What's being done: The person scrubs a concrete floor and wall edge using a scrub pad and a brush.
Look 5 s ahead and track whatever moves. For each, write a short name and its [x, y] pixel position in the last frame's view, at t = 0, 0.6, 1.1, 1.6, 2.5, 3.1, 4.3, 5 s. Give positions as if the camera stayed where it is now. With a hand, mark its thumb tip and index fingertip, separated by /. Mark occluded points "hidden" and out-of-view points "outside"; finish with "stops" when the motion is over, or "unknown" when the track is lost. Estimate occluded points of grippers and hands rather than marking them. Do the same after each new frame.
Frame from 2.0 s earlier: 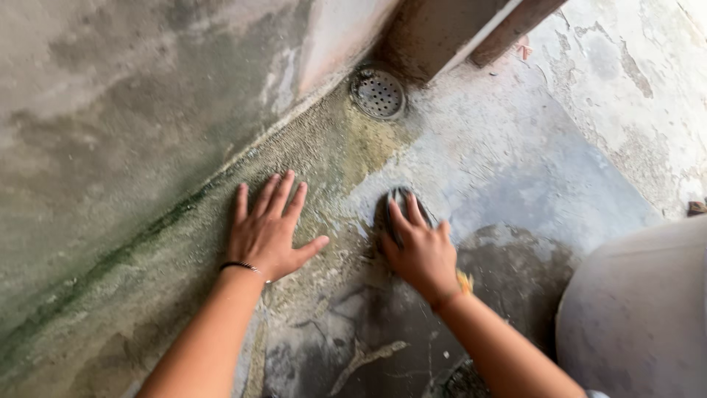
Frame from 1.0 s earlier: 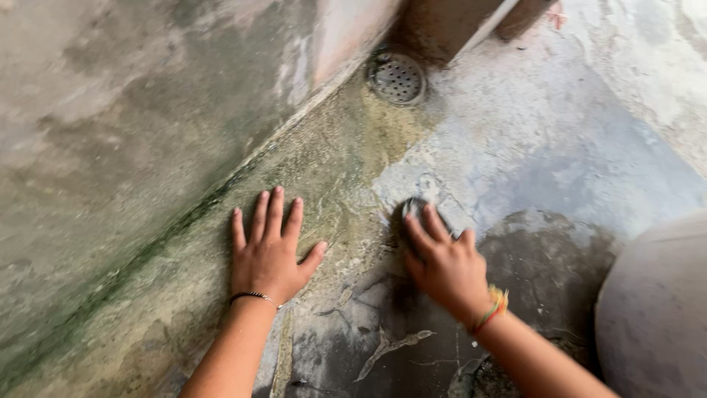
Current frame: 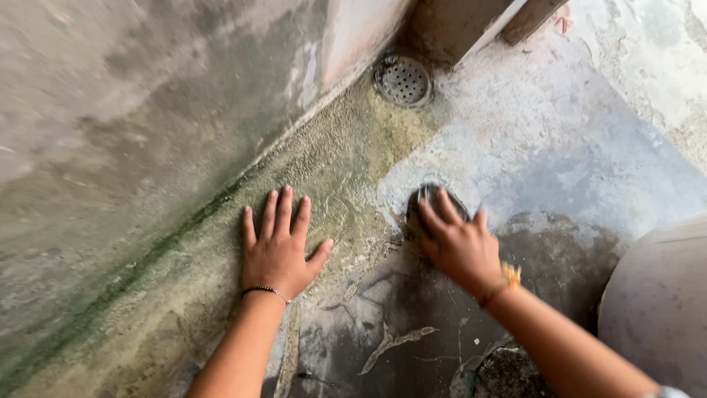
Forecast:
dark oval scrub brush: [437, 212] [442, 188] [403, 203] [410, 209] [400, 171] [393, 176] [379, 219] [380, 263]
left hand: [328, 240]/[305, 196] [329, 239]/[305, 195] [323, 241]/[304, 199] [322, 241]/[302, 199] [321, 242]/[301, 201] [321, 243]/[301, 202] [319, 242]/[297, 199] [305, 233]/[298, 197]
right hand: [424, 239]/[422, 198] [424, 208]/[428, 170] [387, 230]/[388, 189] [400, 233]/[386, 204] [378, 193]/[365, 172] [372, 198]/[360, 177] [366, 251]/[347, 228] [368, 302]/[354, 262]

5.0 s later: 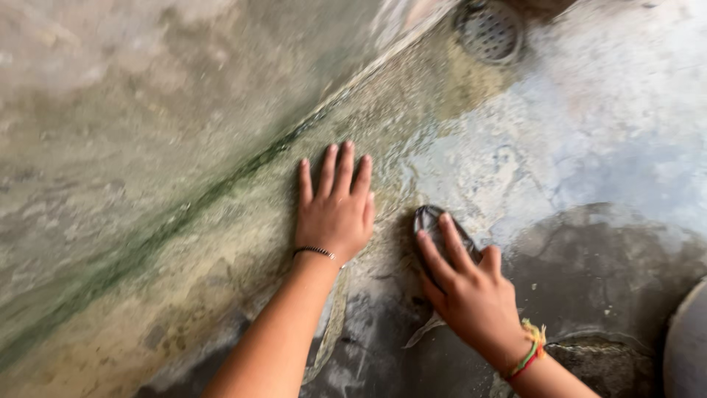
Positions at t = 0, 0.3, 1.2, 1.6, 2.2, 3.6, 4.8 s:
dark oval scrub brush: [445, 238] [424, 152] [455, 239] [462, 150] [450, 177] [408, 244] [376, 195]
left hand: [370, 194]/[366, 155] [369, 194]/[366, 155] [369, 193]/[365, 155] [367, 194]/[363, 156] [366, 194]/[363, 157] [364, 199]/[365, 159] [310, 219]/[303, 181]
right hand: [425, 276]/[417, 232] [406, 191]/[407, 147] [438, 282]/[436, 242] [431, 175]/[428, 142] [431, 208]/[435, 164] [397, 284]/[384, 229] [354, 243]/[349, 192]

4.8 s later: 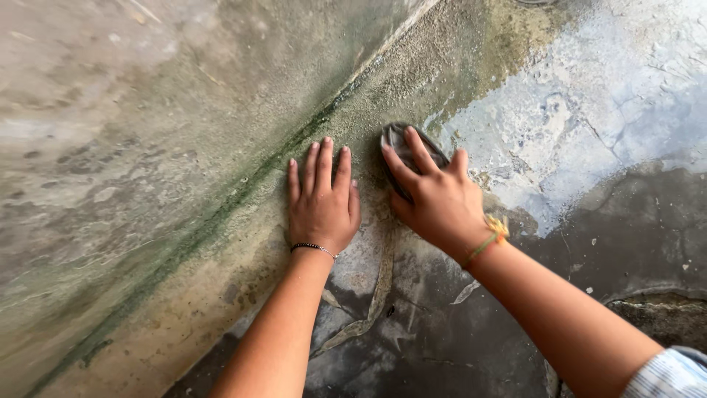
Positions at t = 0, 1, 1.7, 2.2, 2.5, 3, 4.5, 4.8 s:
dark oval scrub brush: [413, 155] [403, 210] [393, 159] [464, 103] [382, 200] [386, 160] [486, 33] [373, 170]
left hand: [352, 183]/[343, 148] [339, 186]/[340, 146] [338, 189]/[340, 146] [337, 186]/[337, 142] [327, 181]/[318, 137] [329, 188]/[330, 140] [339, 184]/[329, 135] [341, 183]/[327, 136]
right hand: [395, 203]/[387, 154] [395, 255]/[376, 212] [382, 203]/[366, 158] [444, 150]/[441, 100] [394, 234]/[361, 191] [391, 192]/[363, 155] [459, 75]/[458, 24] [380, 206]/[350, 165]

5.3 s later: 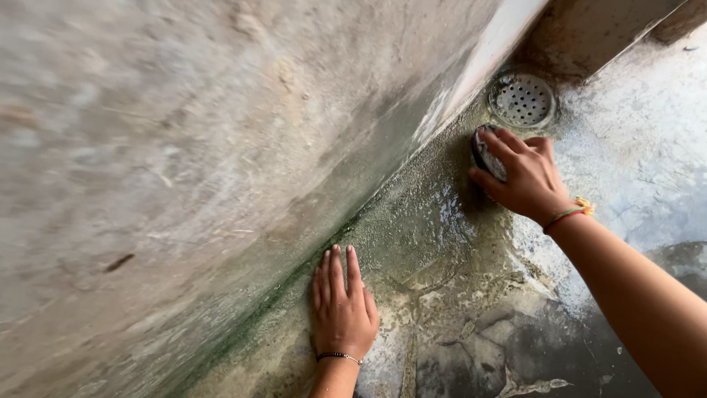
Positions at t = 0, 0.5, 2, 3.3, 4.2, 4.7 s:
dark oval scrub brush: [494, 153] [403, 242] [487, 177] [554, 154] [399, 242] [412, 226]
left hand: [362, 287]/[345, 246] [360, 287]/[347, 248] [365, 288]/[348, 253] [375, 282]/[353, 251] [379, 286]/[349, 252] [383, 285]/[351, 252]
right hand: [475, 177]/[478, 137] [411, 270]/[381, 247] [468, 198]/[464, 164] [518, 162]/[527, 138] [386, 279]/[376, 246] [406, 251]/[397, 224]

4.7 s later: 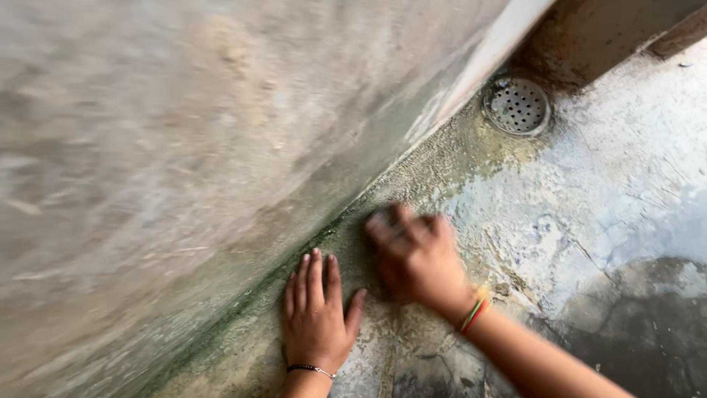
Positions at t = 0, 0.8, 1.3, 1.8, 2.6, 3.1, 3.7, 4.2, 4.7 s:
dark oval scrub brush: [394, 231] [466, 239] [484, 269] [483, 262] [496, 321] [505, 299] [504, 317] [504, 317] [504, 328]
left hand: [360, 291]/[329, 255] [357, 291]/[329, 256] [356, 291]/[326, 256] [362, 292]/[333, 255] [413, 275]/[397, 235] stops
right hand: [387, 257]/[378, 229] [454, 255]/[437, 226] [470, 297]/[468, 263] [462, 283]/[461, 251] [473, 344]/[475, 307] [482, 322]/[475, 284] [482, 342]/[471, 305] [480, 334]/[472, 295] [477, 347]/[470, 309]

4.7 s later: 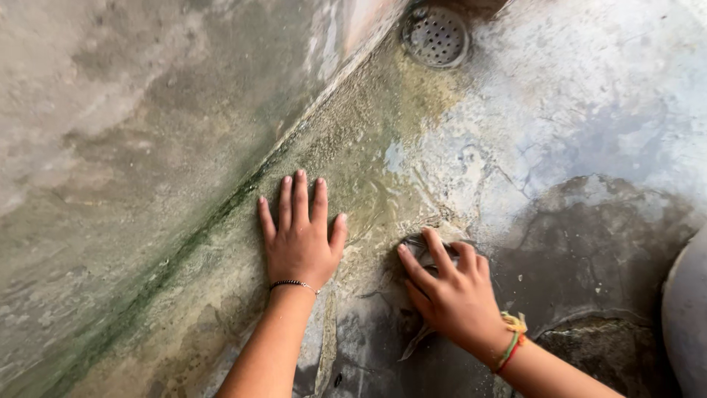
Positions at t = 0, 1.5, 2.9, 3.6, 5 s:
dark oval scrub brush: [432, 256] [420, 144] [409, 247] [478, 201] [441, 242]
right hand: [410, 280]/[398, 243] [396, 167]/[396, 132] [392, 276]/[381, 241] [459, 209]/[460, 181] [416, 265]/[411, 228]

